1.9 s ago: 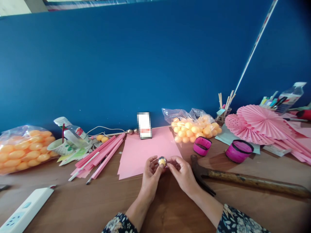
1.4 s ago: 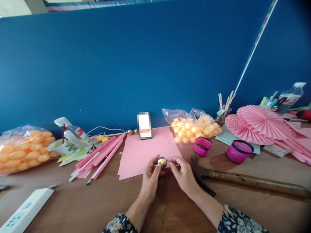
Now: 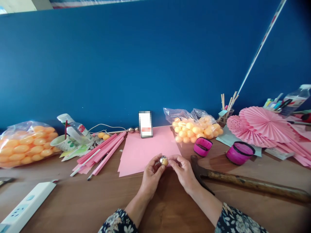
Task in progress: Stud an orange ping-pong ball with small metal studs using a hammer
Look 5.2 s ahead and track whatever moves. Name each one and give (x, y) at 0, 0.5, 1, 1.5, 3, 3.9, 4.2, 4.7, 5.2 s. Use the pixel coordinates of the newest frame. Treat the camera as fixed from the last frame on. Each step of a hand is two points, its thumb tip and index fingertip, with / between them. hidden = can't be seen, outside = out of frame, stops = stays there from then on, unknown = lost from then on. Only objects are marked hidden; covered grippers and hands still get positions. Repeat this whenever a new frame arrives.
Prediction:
right hand: (171, 160)/(169, 160) (169, 161)/(167, 163) (168, 162)/(167, 164) (168, 162)/(167, 165) stops

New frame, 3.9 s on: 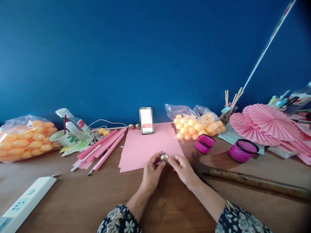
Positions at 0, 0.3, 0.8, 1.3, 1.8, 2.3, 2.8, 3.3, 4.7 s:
left hand: (165, 162)/(163, 152) (165, 162)/(163, 153) (165, 162)/(163, 153) (165, 163)/(163, 153) (166, 163)/(164, 154) (163, 160)/(162, 153) stops
right hand: (170, 159)/(168, 163) (170, 159)/(168, 163) (170, 159)/(168, 162) (170, 159)/(169, 163) (169, 158)/(170, 160) (171, 158)/(168, 156) (169, 164)/(166, 154) stops

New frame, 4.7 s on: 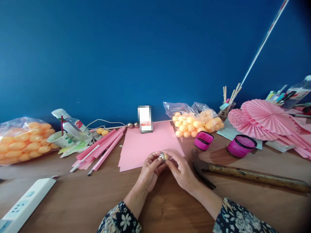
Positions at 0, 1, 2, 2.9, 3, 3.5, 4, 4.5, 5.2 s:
orange ping-pong ball with metal studs: (164, 157) (163, 157) (164, 156) (162, 158) (161, 157) (158, 156) (154, 154) (149, 159) (152, 163)
right hand: (169, 161)/(164, 153) (169, 162)/(163, 152) (169, 161)/(164, 150) (165, 163)/(162, 154) (162, 162)/(162, 154) unknown

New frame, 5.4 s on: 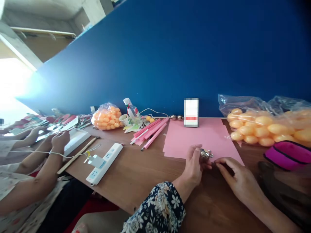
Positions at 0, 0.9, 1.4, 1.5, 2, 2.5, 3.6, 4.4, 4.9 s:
orange ping-pong ball with metal studs: (202, 156) (213, 154) (218, 156) (218, 156) (217, 155) stops
left hand: (199, 148)/(202, 146) (214, 156)/(211, 147) (216, 158)/(214, 148) (217, 159)/(214, 148) (218, 158)/(214, 148) (217, 159)/(213, 148) (216, 159)/(212, 148) (215, 159)/(212, 148) (214, 158)/(212, 148)
right hand: (219, 165)/(216, 163) (229, 157)/(225, 157) (228, 157)/(225, 158) (227, 157)/(225, 158) (225, 157)/(222, 160) (225, 158)/(221, 160) (223, 158)/(221, 162) stops

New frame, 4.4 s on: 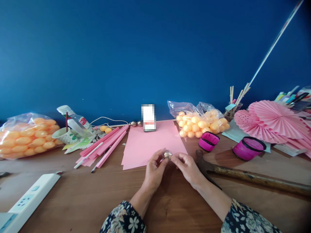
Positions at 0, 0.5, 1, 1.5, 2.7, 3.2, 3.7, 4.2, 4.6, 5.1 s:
orange ping-pong ball with metal studs: (168, 155) (168, 155) (168, 155) (168, 156) (169, 159) (169, 157) (170, 157) (168, 160) (167, 161) (174, 167)
left hand: (167, 160)/(166, 149) (167, 159)/(166, 149) (167, 160)/(166, 150) (167, 161)/(166, 151) (166, 157)/(166, 151) (166, 158)/(167, 155) (165, 156)/(168, 156) (165, 155)/(170, 156) (162, 156)/(169, 153) (180, 173)/(175, 156)
right hand: (173, 157)/(171, 161) (173, 157)/(171, 162) (173, 157)/(171, 161) (173, 158)/(172, 162) (171, 161)/(170, 154) (171, 161)/(169, 149) (170, 162)/(168, 152) (170, 166)/(166, 155) (174, 173)/(174, 155) (228, 177)/(223, 166)

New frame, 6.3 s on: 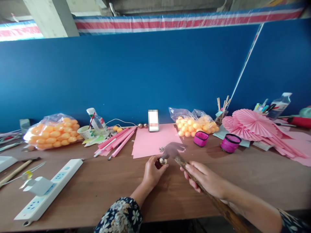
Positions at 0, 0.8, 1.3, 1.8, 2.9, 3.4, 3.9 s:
orange ping-pong ball with metal studs: (163, 161) (162, 162) (160, 161) (161, 158) (159, 157) (158, 156) (158, 140)
claw hammer with wooden handle: (200, 184) (200, 189) (203, 195) (210, 197) (227, 185) (241, 179) (241, 169)
left hand: (166, 165)/(164, 156) (165, 165)/(164, 158) (166, 164)/(163, 163) (166, 163)/(160, 153) (163, 160)/(158, 152) (162, 160)/(158, 151) (161, 141)/(158, 136)
right hand: (187, 164)/(183, 173) (184, 169)/(185, 180) (185, 173)/(186, 184) (191, 173)/(191, 184) (209, 175)/(210, 176) (217, 167)/(214, 163) (218, 159)/(215, 155)

